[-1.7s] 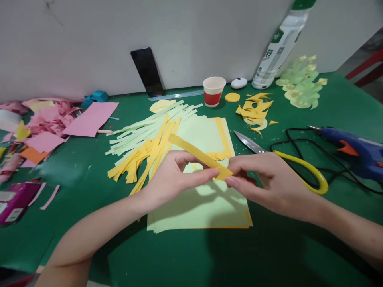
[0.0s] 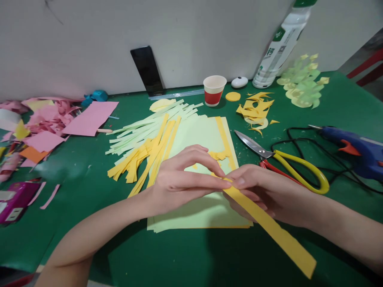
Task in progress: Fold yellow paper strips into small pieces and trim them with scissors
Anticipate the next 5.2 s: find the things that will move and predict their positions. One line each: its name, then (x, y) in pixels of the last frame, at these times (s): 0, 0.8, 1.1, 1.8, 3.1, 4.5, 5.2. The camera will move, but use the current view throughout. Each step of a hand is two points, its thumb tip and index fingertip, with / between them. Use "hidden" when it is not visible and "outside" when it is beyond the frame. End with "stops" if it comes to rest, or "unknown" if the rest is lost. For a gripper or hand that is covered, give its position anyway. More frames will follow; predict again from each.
yellow paper strip: (260, 216) (246, 157) (247, 159) (236, 162) (234, 167) (227, 177) (228, 181)
left hand: (222, 189)/(243, 197) (224, 176)/(232, 176) (232, 182)/(227, 180) (218, 175)/(223, 178) (224, 170)/(225, 181) (222, 176)/(222, 176) (225, 181)/(223, 182)
right hand: (227, 188)/(257, 200) (227, 169)/(245, 195) (230, 168)/(244, 194) (227, 171)/(240, 194) (229, 179)/(248, 204) (230, 185)/(227, 173) (234, 190)/(232, 185)

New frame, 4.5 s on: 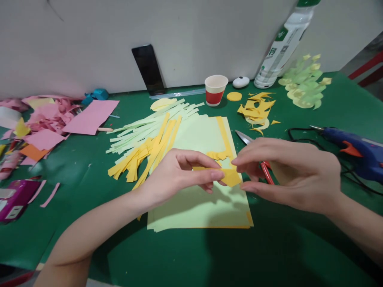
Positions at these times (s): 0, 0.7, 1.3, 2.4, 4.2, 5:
yellow paper strip: (229, 177) (230, 181) (221, 178) (230, 168) (235, 197) (230, 196)
right hand: (232, 185)/(229, 173) (236, 189)/(234, 184) (222, 182)/(234, 200) (223, 177)/(239, 197) (225, 182)/(254, 199) (227, 196)/(254, 211)

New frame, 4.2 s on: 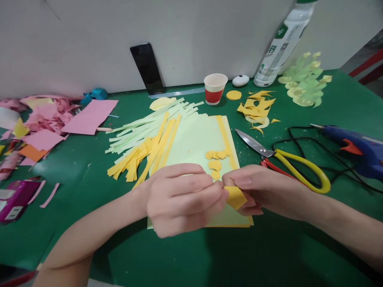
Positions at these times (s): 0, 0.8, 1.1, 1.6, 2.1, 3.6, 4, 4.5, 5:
yellow paper strip: (235, 196) (229, 195) (224, 180) (226, 186) (227, 182) (223, 177) (227, 175) (227, 175) (233, 181)
right hand: (225, 181)/(254, 198) (227, 195)/(254, 210) (223, 191)/(224, 172) (226, 186)/(218, 188) (229, 180)/(221, 180) (225, 182)/(220, 183) (227, 179)/(223, 172) (229, 179)/(224, 176) (237, 176)/(225, 181)

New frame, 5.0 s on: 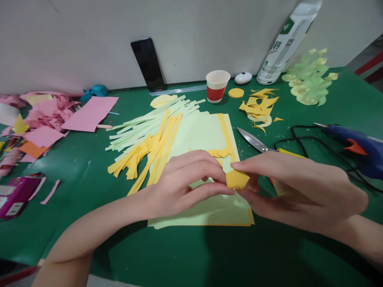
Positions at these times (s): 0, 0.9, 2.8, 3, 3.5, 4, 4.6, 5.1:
yellow paper strip: (236, 179) (233, 172) hidden (220, 165) hidden hidden hidden hidden
yellow paper strip: hidden hidden (149, 163) (150, 159) (231, 148) (235, 198) (234, 190) (224, 191)
left hand: (234, 194)/(225, 192) (227, 176)/(227, 183) (168, 136)/(165, 138) (170, 131)/(167, 137) (230, 178)/(213, 190) (220, 158)/(216, 148) (211, 153)/(217, 153) (225, 168)/(231, 168)
right hand: (240, 175)/(228, 179) (232, 172)/(233, 172) unknown

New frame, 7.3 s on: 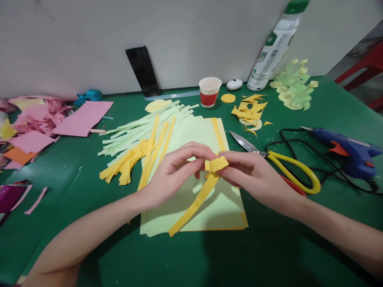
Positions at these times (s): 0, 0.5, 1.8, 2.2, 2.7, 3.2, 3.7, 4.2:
yellow paper strip: (205, 190) (217, 195) (219, 175) (208, 166) (214, 167) (212, 172) (215, 171) (213, 181)
left hand: (204, 160)/(217, 166) (216, 169)/(216, 165) (216, 182)/(225, 165) (214, 170)/(214, 163) (210, 162)/(207, 154) (215, 176)/(215, 174) (213, 171)/(212, 169) (213, 176)/(211, 177)
right hand: (217, 168)/(215, 180) (221, 172)/(228, 186) (215, 168)/(220, 178) (217, 168)/(219, 177) (223, 170)/(229, 180) (218, 173)/(218, 183) (226, 172)/(226, 183) (224, 181)/(225, 191)

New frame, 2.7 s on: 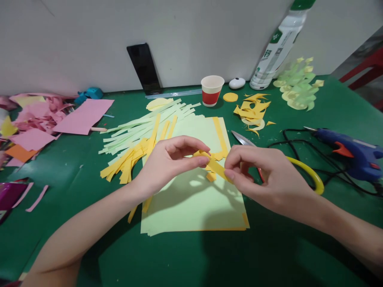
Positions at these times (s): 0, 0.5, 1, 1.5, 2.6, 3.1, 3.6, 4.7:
yellow paper strip: (217, 167) (214, 172) (218, 172) (215, 182) (220, 192) (220, 193) (213, 191) (219, 191)
left hand: (212, 162)/(209, 154) (218, 177)/(217, 174) (215, 171)/(214, 169) (216, 177)/(214, 177) (221, 178)/(207, 193) (218, 177)/(214, 189) (219, 172)/(218, 178) (225, 183)/(221, 189)
right hand: (226, 171)/(232, 181) (221, 173)/(220, 183) (229, 172)/(229, 183) (226, 182)/(227, 191) (225, 171)/(230, 186) (222, 176)/(230, 192) (218, 180)/(226, 195) (225, 177)/(234, 192)

